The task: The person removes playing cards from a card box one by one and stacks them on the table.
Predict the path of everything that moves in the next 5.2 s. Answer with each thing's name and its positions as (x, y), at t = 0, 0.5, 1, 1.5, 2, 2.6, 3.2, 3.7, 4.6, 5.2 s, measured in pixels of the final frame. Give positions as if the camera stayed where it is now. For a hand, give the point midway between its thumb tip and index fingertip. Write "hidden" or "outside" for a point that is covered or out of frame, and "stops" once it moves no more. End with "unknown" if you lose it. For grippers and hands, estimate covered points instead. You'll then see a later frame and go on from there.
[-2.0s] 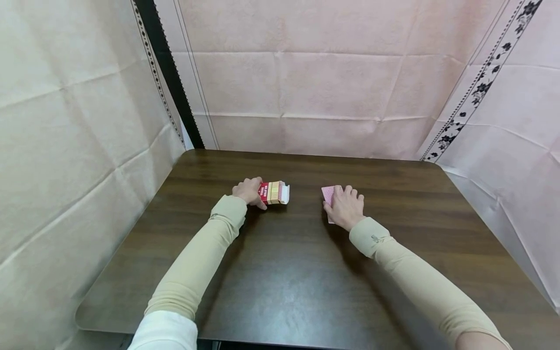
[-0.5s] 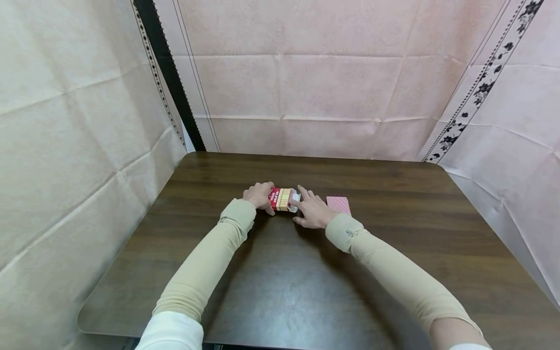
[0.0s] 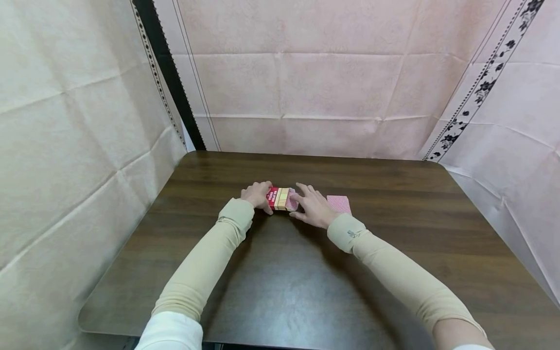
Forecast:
pink-backed playing card: (292, 199) (294, 202) (306, 197) (335, 195) (337, 205) (341, 205) (341, 205) (341, 205) hidden hidden
pink-backed playing card: hidden hidden hidden hidden hidden hidden hidden (292, 201) (334, 195) (334, 203)
right hand: (288, 206) (290, 205) (307, 203) (331, 202) (332, 207) (303, 202) (291, 210) (288, 207) (331, 198) (332, 205)

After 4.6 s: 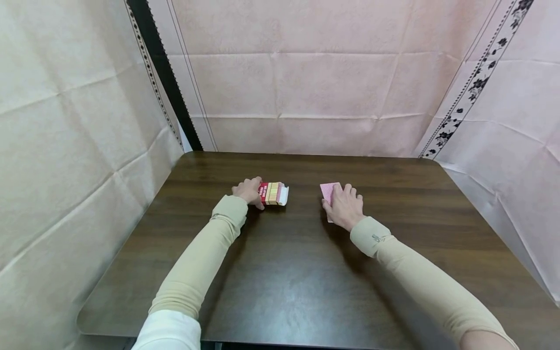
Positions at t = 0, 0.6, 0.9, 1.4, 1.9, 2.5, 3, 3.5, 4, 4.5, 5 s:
pink-backed playing card: (331, 193) (331, 201) (332, 201) (337, 203) (337, 203) (337, 203) (337, 203) hidden hidden hidden hidden
pink-backed playing card: hidden hidden hidden hidden hidden (289, 196) (290, 199) (307, 193) (332, 199) (332, 201) (337, 202)
right hand: (328, 196) (330, 203) (328, 201) (294, 200) (288, 209) (288, 204) (286, 205) (310, 198) (332, 201) (328, 200) (289, 201)

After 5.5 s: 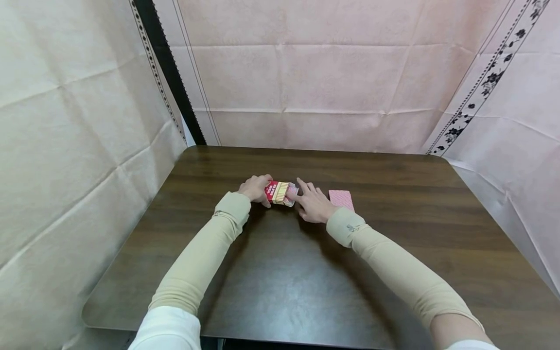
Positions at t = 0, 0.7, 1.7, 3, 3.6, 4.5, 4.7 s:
pink-backed playing card: (291, 193) (295, 197) (338, 196) (341, 199) (341, 199) hidden hidden
pink-backed playing card: hidden hidden (289, 191) (291, 192) (293, 196) (333, 192) (334, 199)
right hand: (290, 202) (295, 200) (337, 196) (284, 206) (291, 198) (335, 195) (338, 199)

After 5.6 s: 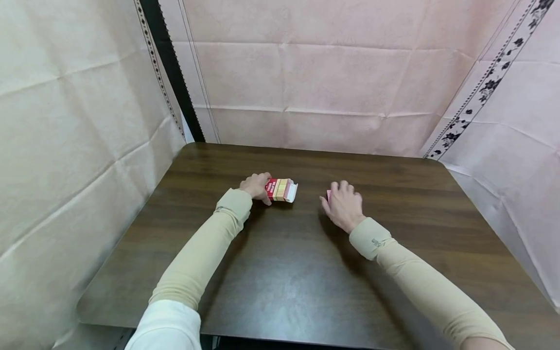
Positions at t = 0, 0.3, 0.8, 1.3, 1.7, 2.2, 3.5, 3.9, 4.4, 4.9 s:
pink-backed playing card: hidden hidden hidden (295, 194) (299, 195) (331, 191) (340, 199) (340, 199) (340, 199) hidden
pink-backed playing card: hidden hidden hidden hidden hidden hidden hidden (301, 190) (306, 192) (332, 184)
right hand: (325, 196) (297, 197) (293, 204) (289, 201) (302, 199) (328, 193) (296, 200) (294, 200) (298, 201) (326, 192)

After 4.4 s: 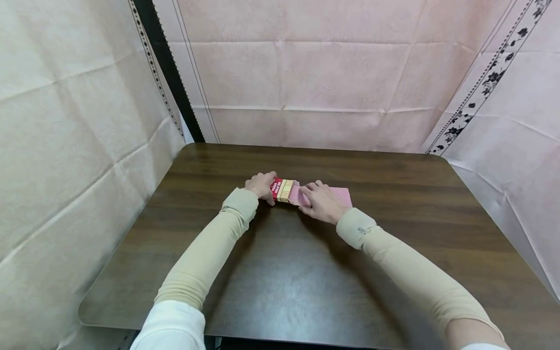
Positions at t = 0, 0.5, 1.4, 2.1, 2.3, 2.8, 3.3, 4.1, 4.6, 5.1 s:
pink-backed playing card: (298, 195) (325, 187) (336, 200) (336, 200) (336, 200) (336, 200) hidden hidden hidden hidden
pink-backed playing card: hidden hidden hidden (293, 193) (294, 194) (298, 196) (332, 190) (334, 198) (330, 198) (335, 198)
right hand: (298, 200) (326, 191) (323, 192) (294, 198) (293, 200) (303, 201) (333, 192) (334, 197) (325, 193) (306, 190)

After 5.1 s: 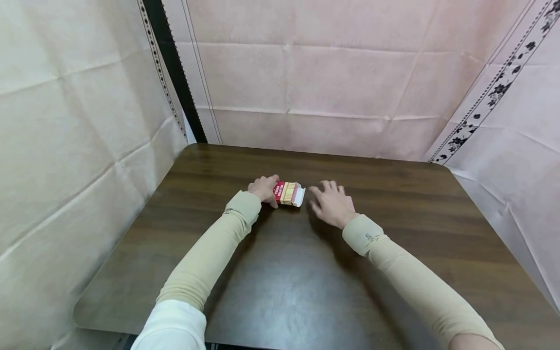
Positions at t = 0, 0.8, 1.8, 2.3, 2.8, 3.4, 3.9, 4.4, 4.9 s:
pink-backed playing card: hidden (304, 196) (316, 203) (346, 199) (343, 205) (348, 210) stops
right hand: (309, 195) (297, 206) (313, 205) (339, 202) (337, 204) (329, 199) (306, 197) (296, 206) (298, 204)

